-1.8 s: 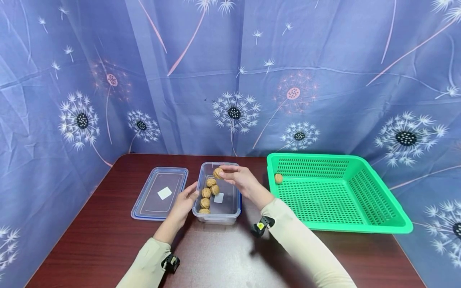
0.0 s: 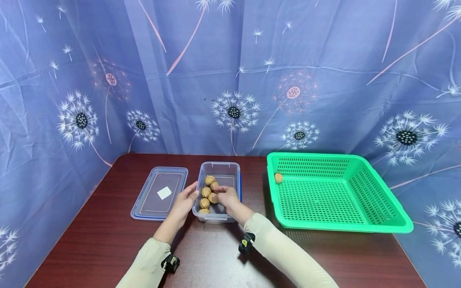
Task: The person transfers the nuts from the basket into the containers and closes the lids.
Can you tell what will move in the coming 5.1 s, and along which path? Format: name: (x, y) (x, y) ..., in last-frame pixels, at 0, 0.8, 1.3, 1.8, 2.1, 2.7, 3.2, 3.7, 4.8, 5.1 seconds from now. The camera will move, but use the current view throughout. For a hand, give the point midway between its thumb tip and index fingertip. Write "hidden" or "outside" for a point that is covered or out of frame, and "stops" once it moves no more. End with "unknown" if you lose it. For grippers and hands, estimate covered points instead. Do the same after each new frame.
right hand: (214, 193) (214, 171) (231, 143) (254, 134) (267, 137) (284, 150) (284, 161) (283, 172) (282, 175) (283, 168)

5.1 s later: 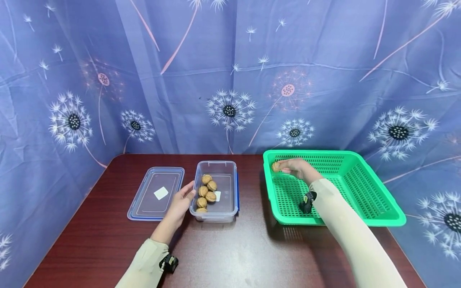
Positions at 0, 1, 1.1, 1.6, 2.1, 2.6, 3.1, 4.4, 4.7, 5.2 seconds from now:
brown walnut: (276, 166) (262, 151) (258, 151) (238, 155) (219, 171) (212, 193) (208, 198) (219, 207) stops
right hand: (279, 166) (267, 148) (264, 148) (243, 152) (224, 170) (215, 191) (211, 197) (208, 193) (203, 189) (179, 183)

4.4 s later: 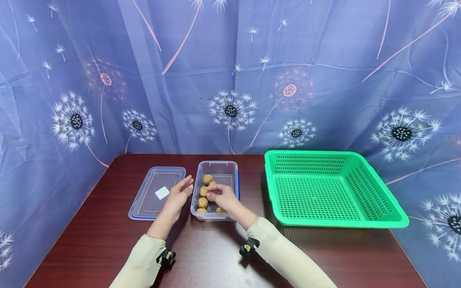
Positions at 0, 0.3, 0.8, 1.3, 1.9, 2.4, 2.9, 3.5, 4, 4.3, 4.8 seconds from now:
clear plastic lid with blue rim: (158, 193) (158, 193) (158, 193) (158, 193) (159, 192) (158, 194) (157, 188) (167, 172) (183, 165) (191, 165) (203, 160)
left hand: (193, 182) (182, 178) (155, 175) (139, 182) (143, 187) (142, 190) unknown
right hand: (209, 193) (204, 189) (180, 183) (168, 197) (170, 201) (168, 202) (166, 197) (179, 182) (200, 173) (210, 172) (225, 168)

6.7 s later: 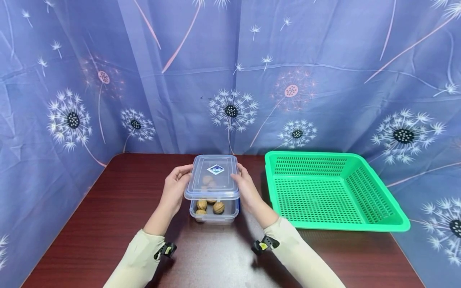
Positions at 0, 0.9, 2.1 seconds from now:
clear plastic lid with blue rim: (213, 176) (215, 187) (215, 188)
left hand: (194, 171) (198, 181) (195, 188)
right hand: (237, 169) (236, 180) (239, 187)

